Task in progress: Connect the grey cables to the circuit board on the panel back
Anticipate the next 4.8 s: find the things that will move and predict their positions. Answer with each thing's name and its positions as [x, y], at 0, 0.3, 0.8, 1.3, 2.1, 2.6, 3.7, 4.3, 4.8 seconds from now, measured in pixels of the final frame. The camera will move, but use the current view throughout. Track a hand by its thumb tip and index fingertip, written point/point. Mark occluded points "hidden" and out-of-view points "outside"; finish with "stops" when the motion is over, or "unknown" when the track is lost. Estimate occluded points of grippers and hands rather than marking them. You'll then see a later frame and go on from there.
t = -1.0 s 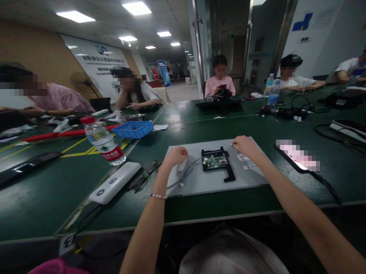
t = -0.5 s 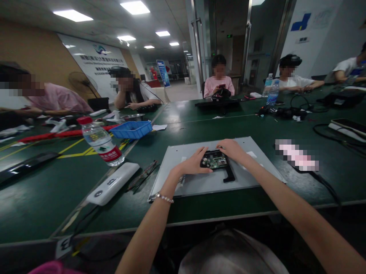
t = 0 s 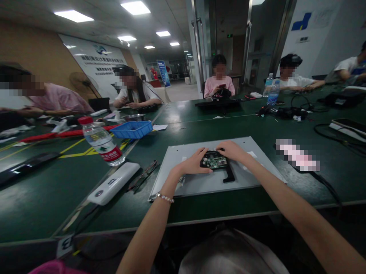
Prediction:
short white tape strip: hidden hidden hidden [240, 151] [230, 160] stops
right hand: [218, 150]/[215, 151] [218, 149]/[215, 150] [222, 147]/[218, 148] [245, 156]/[240, 154] [231, 158]/[233, 160] [231, 161]/[232, 164] [230, 155]/[230, 157] [228, 157]/[227, 160] [227, 158]/[226, 161]

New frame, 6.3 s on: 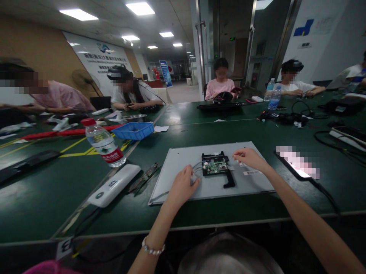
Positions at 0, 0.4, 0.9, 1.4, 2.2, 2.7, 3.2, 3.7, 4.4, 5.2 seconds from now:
long white tape strip: [194, 177] [194, 180] [192, 178] [188, 174] [183, 167] [184, 165] [184, 165] stops
short white tape strip: [232, 167] [232, 167] [231, 168] [230, 167] [243, 153] hidden hidden hidden hidden hidden
small white tape piece: hidden hidden hidden hidden hidden [218, 154] [234, 150] [234, 151] [235, 152] [220, 154]
left hand: [197, 179]/[195, 175] [198, 181]/[195, 176] [197, 179]/[194, 164] [196, 183]/[197, 181] [186, 173]/[186, 169] [190, 175]/[189, 169] [192, 174]/[191, 167] [218, 162]/[218, 150] [213, 177]/[211, 152] [213, 178]/[211, 152]
right hand: [234, 157]/[232, 158] [233, 162]/[231, 164] [234, 165]/[232, 165] [234, 173]/[231, 170] [240, 156]/[239, 152] [218, 155]/[216, 156] [238, 149]/[234, 149] [235, 153]/[234, 152] [236, 153]/[235, 153] [221, 155]/[219, 155]

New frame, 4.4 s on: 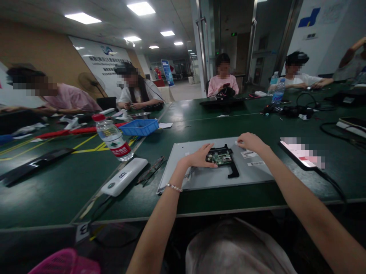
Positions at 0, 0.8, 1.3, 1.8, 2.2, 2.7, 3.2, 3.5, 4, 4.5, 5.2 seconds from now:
short white tape strip: hidden hidden hidden hidden hidden hidden hidden hidden [245, 146] [244, 145] [253, 144]
small white tape piece: [237, 143] [222, 145] [222, 144] [221, 142] hidden hidden hidden [222, 144] hidden hidden hidden
left hand: [216, 167]/[214, 144] [216, 167]/[214, 144] [217, 167]/[214, 144] [217, 167]/[214, 144] [216, 168]/[214, 144] [216, 168]/[214, 144] [217, 168]/[214, 145] [216, 168]/[215, 144] [224, 160]/[224, 145] [224, 157]/[226, 145] [225, 158]/[228, 149]
right hand: [238, 144]/[238, 144] [224, 146]/[222, 147] [224, 147]/[222, 149] [222, 143]/[219, 143] [224, 145]/[224, 148] [224, 147]/[222, 147] [223, 147]/[221, 148] [223, 144]/[221, 147] [246, 150]/[242, 146] [247, 148]/[244, 146] [253, 148]/[250, 148]

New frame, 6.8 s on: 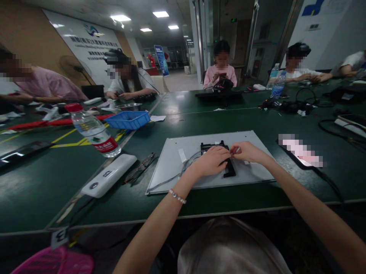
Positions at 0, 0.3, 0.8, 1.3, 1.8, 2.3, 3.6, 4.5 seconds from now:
long white tape strip: [182, 155] [182, 155] [183, 156] [188, 157] [188, 165] [190, 168] [189, 166] [181, 156]
short white tape strip: [232, 155] [232, 153] [231, 154] [231, 157] [231, 157] [230, 158] [232, 153] [246, 148]
left hand: [227, 163]/[233, 160] [227, 160]/[233, 154] [186, 149]/[186, 142] [180, 149]/[181, 149] [184, 157]/[185, 154] [189, 168]/[187, 165] [186, 151]/[185, 150] [176, 148]/[181, 148]
right hand: [233, 156]/[231, 155] [235, 149]/[233, 149] [231, 151]/[229, 153] [229, 151]/[228, 153] [201, 168]/[192, 162] [193, 193]/[191, 178] [228, 156]/[222, 150] [244, 150]/[244, 149]

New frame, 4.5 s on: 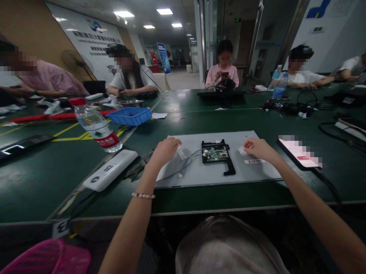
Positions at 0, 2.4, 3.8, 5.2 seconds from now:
left hand: [177, 145]/[181, 145] [261, 244]/[281, 202] [213, 161]/[208, 138] [213, 161]/[208, 138]
right hand: [244, 149]/[244, 149] [232, 138]/[228, 138] [225, 138]/[223, 137] [220, 141]/[218, 143]

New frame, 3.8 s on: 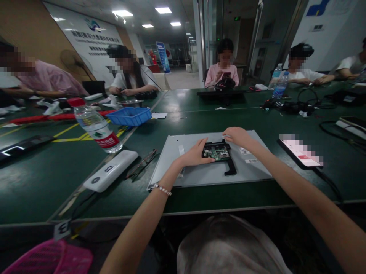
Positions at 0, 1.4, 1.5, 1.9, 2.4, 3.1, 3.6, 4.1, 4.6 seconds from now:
short white tape strip: hidden hidden hidden hidden hidden [243, 147] [239, 150] [234, 152] [232, 154]
left hand: [214, 161]/[208, 137] [214, 161]/[208, 138] [214, 161]/[208, 138] [214, 161]/[208, 139] [214, 161]/[210, 137] [222, 164]/[227, 152] [221, 163]/[227, 153] [222, 164]/[229, 151] [231, 165]/[234, 158]
right hand: [226, 138]/[224, 136] [221, 140]/[219, 142] [221, 141]/[219, 142] [221, 142]/[218, 143] [226, 139]/[223, 140] [247, 151]/[241, 147] [239, 152]/[235, 151] [237, 151]/[236, 151] [234, 155]/[233, 154]

